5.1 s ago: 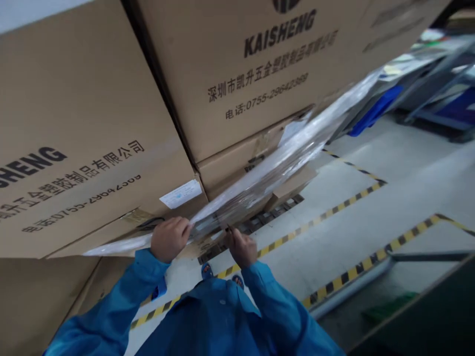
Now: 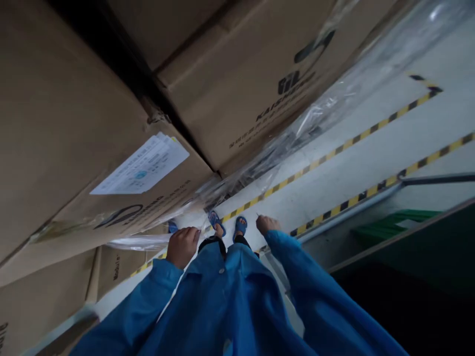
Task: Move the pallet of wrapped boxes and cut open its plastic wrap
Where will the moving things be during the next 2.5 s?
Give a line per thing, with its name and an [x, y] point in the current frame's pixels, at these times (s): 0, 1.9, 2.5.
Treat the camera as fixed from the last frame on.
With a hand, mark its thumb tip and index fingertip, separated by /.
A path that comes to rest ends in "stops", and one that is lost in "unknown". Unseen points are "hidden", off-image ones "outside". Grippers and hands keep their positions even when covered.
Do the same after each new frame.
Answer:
clear plastic stretch wrap: [275, 158] [272, 171] [284, 171]
small cutter blade: [258, 215] [279, 221] [263, 204]
left hand: [203, 226]/[201, 228] [209, 212]/[210, 217] [209, 223]/[209, 217]
right hand: [254, 211]/[255, 214] [272, 219]/[272, 224] [266, 209]/[264, 212]

